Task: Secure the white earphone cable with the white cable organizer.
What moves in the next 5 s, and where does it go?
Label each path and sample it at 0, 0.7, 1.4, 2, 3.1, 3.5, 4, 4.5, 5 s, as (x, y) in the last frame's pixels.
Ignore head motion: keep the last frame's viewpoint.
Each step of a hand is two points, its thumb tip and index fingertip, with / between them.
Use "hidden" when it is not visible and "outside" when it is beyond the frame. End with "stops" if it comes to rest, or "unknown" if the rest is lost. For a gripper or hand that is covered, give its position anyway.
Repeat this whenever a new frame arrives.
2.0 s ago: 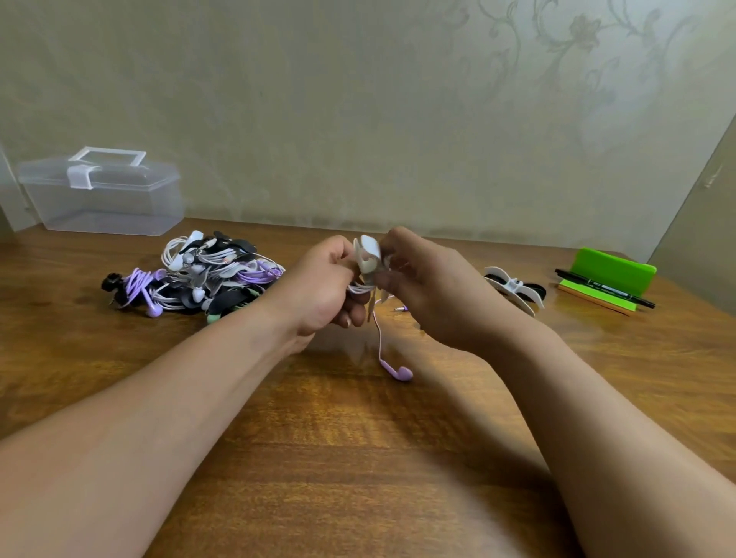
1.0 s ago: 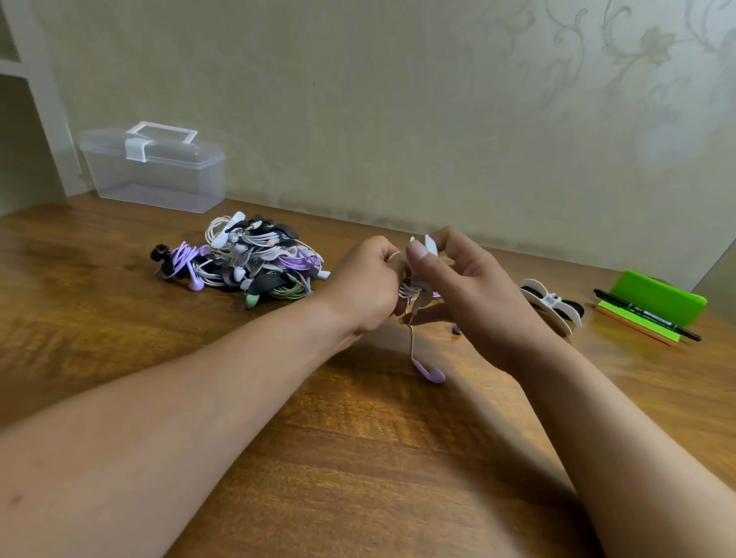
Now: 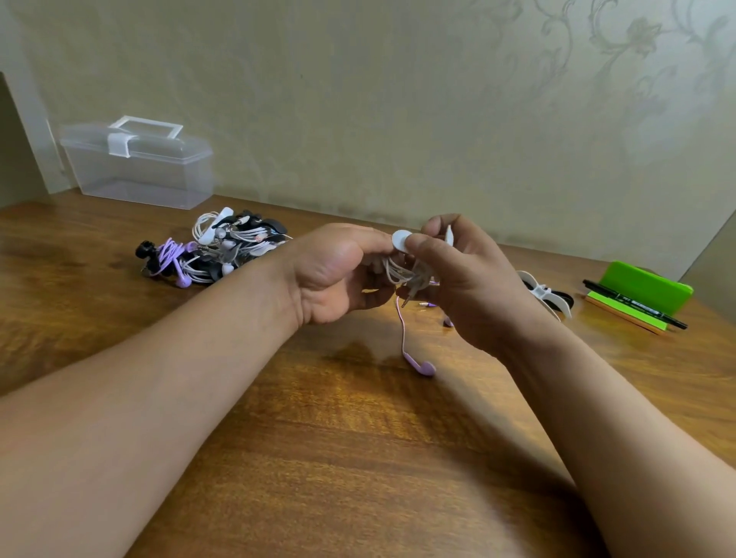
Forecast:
white earphones with white cable organizer: (412, 262) (411, 271) (415, 268) (414, 284) (410, 247) (423, 254) (409, 245) (412, 259) (423, 282)
left hand: (400, 249)/(413, 253) (410, 255)/(410, 259) (419, 247)/(418, 255) (404, 265)/(425, 278) (396, 226)/(410, 242) (414, 255)/(429, 267) (391, 235)/(401, 250) (401, 244)/(417, 250) (412, 258)/(434, 268)
right hand: (405, 242)/(422, 240) (412, 252)/(426, 233) (419, 232)/(433, 233) (417, 212)/(410, 246) (448, 240)/(426, 260) (446, 250)/(427, 255) (436, 257)/(437, 258) (442, 274)/(433, 266) (442, 267)/(437, 267)

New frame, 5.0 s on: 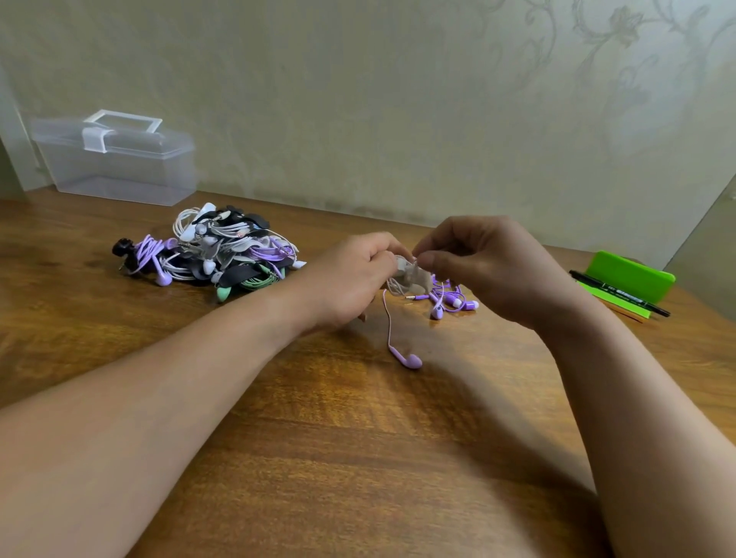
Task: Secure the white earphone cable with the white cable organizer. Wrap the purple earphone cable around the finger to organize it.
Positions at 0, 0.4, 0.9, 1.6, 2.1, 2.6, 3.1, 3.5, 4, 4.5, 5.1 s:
white earphones with white cable organizer: (408, 275) (410, 267) (418, 260) (410, 247) (402, 254) (265, 211) (288, 221) (312, 231) stops
light purple earphones: (390, 320) (390, 320) (390, 320) (390, 320) (390, 320) (390, 320) (390, 320) (432, 269) (436, 257) (499, 192) (478, 196)
left hand: (395, 251)/(418, 260) (412, 265)/(414, 267) (410, 262)/(416, 255) (414, 268)/(414, 251) (411, 265)/(406, 253) (274, 213)/(264, 212) (358, 245)/(367, 231) (395, 300)/(390, 282) (419, 245)/(418, 246) (417, 252)/(424, 266) (426, 241)/(411, 254)
right hand: (426, 259)/(421, 259) (423, 249)/(422, 252) (419, 245)/(420, 247) (413, 246)/(422, 249) (422, 239)/(420, 256) (390, 261)/(391, 273) (469, 232)/(457, 243) (434, 290)/(447, 274) (405, 286)/(402, 246) (463, 197)/(451, 217) (431, 222)/(438, 224)

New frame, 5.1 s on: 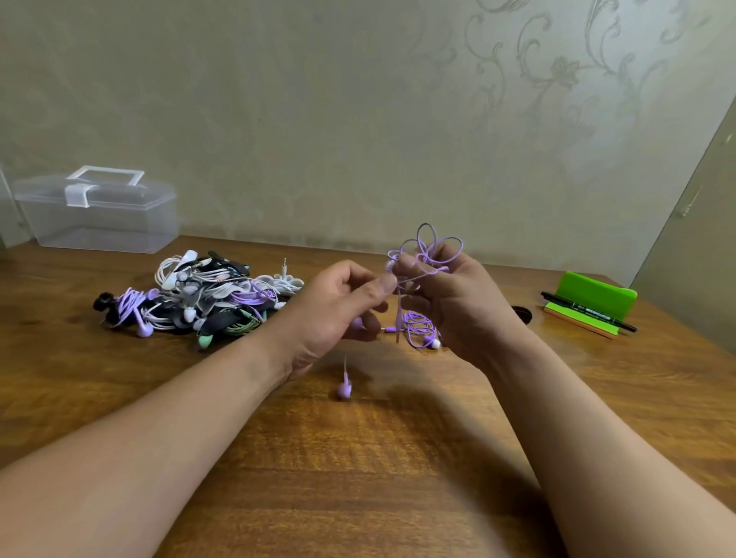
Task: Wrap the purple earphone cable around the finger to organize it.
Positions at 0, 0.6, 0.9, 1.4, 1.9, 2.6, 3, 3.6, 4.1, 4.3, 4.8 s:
light purple earphones: (414, 262) (374, 280) (390, 296) (388, 326) (355, 333) (387, 337) (448, 350) (407, 323) (422, 331) (411, 326) (381, 330)
left hand: (395, 281)/(383, 292) (364, 280)/(376, 290) (349, 274)/(387, 280) (342, 289)/(363, 266) (351, 285)/(369, 261) (351, 266)/(366, 243) (404, 338)/(394, 300) (337, 228)/(306, 264) (401, 287)/(390, 269) (401, 319)/(429, 311) (382, 303)/(376, 314)
right hand: (398, 262)/(405, 263) (390, 277)/(389, 274) (410, 305)/(401, 308) (416, 316)/(418, 338) (389, 291)/(390, 271) (381, 301)/(382, 297) (438, 235)/(430, 261) (417, 269)/(411, 290) (398, 269)/(408, 301) (418, 248)/(418, 268) (388, 306)/(389, 323)

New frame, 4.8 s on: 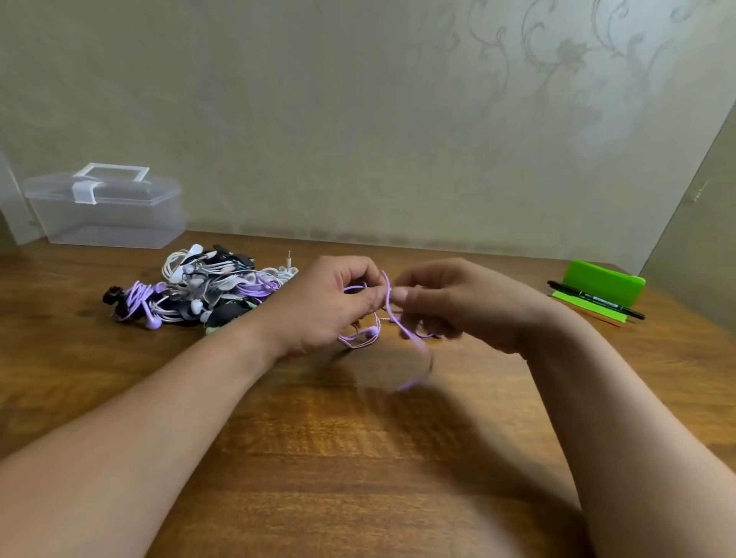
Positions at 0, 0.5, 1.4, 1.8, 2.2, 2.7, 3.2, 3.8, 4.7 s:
light purple earphones: (385, 316) (380, 347) (416, 346) (409, 345) (419, 318) (422, 350) (410, 325) (362, 279) (372, 265)
left hand: (387, 292)/(381, 303) (391, 289)/(383, 294) (382, 263)/(372, 274) (382, 269)/(375, 295) (350, 240)/(344, 266) (373, 295)/(376, 316) (381, 283)/(412, 266) (357, 265)/(367, 221) (378, 269)/(393, 225)
right hand: (393, 294)/(394, 312) (391, 266)/(379, 290) (409, 229)/(419, 268) (381, 240)/(371, 264) (460, 265)/(460, 287) (376, 275)/(383, 303) (390, 263)/(388, 285) (372, 291)/(359, 306) (387, 257)/(378, 282)

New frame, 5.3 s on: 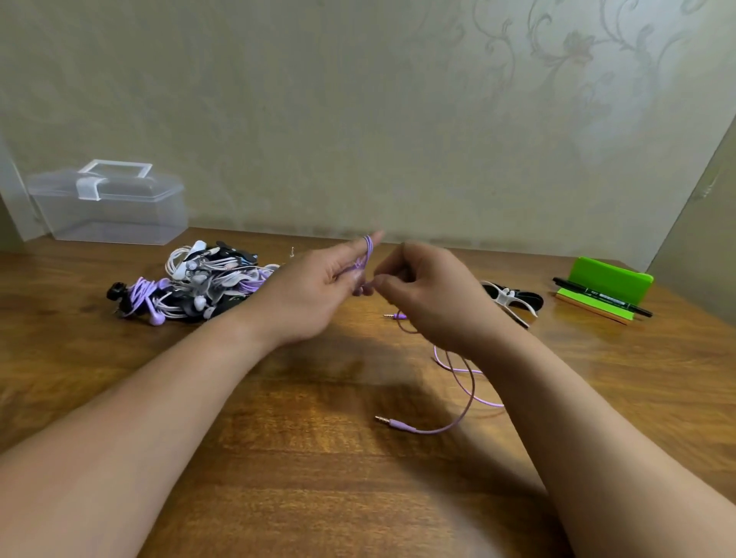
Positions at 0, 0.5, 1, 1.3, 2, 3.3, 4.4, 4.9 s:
light purple earphones: (363, 260) (387, 283) (353, 235) (356, 254) (393, 276) (383, 273) (363, 247) (358, 247)
left hand: (358, 271)/(382, 230) (386, 297)/(422, 263) (354, 239)/(384, 210) (358, 256)/(369, 219) (393, 294)/(434, 269) (384, 262)/(407, 249) (366, 247)/(369, 217) (364, 259)/(367, 220)
right hand: (380, 278)/(381, 284) (413, 243)/(412, 249) (386, 262)/(373, 267) (367, 285)/(357, 301) (427, 238)/(405, 253) (405, 238)/(404, 259) (370, 285)/(365, 307) (364, 281)/(368, 294)

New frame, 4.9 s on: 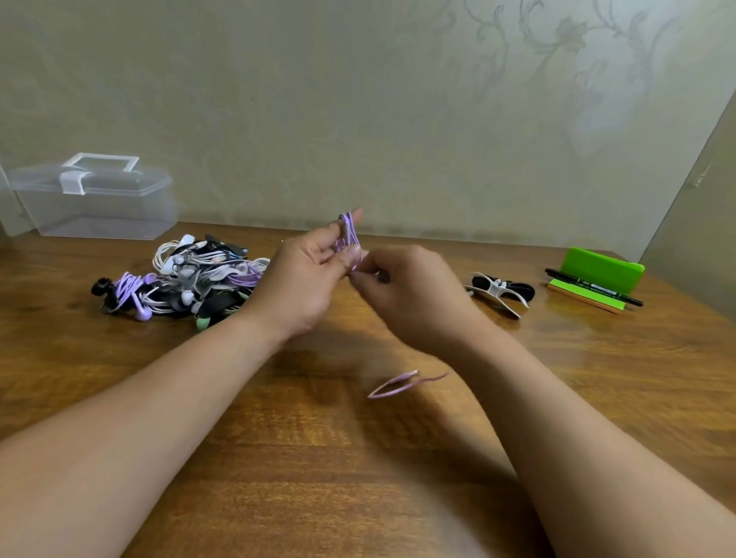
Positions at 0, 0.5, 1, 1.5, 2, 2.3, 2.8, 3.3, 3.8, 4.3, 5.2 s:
light purple earphones: (348, 238) (370, 276) (386, 301) (345, 246) (370, 285) (374, 300) (368, 248) (345, 237) (377, 276) (369, 241) (355, 243)
left hand: (354, 251)/(358, 212) (364, 273)/(385, 286) (387, 316)/(413, 288) (350, 254)/(359, 216) (373, 299)/(388, 293) (374, 311)/(382, 317) (371, 261)/(398, 243) (349, 251)/(356, 212) (379, 276)/(393, 296) (366, 235)/(385, 259) (355, 230)/(364, 243)
right hand: (354, 273)/(358, 287) (377, 284)/(378, 292) (398, 255)/(405, 258) (358, 288)/(349, 309) (376, 272)/(385, 285) (396, 275)/(398, 279) (376, 263)/(376, 286) (356, 277)/(364, 301) (392, 251)/(393, 253) (382, 254)/(365, 251) (375, 234)/(351, 257)

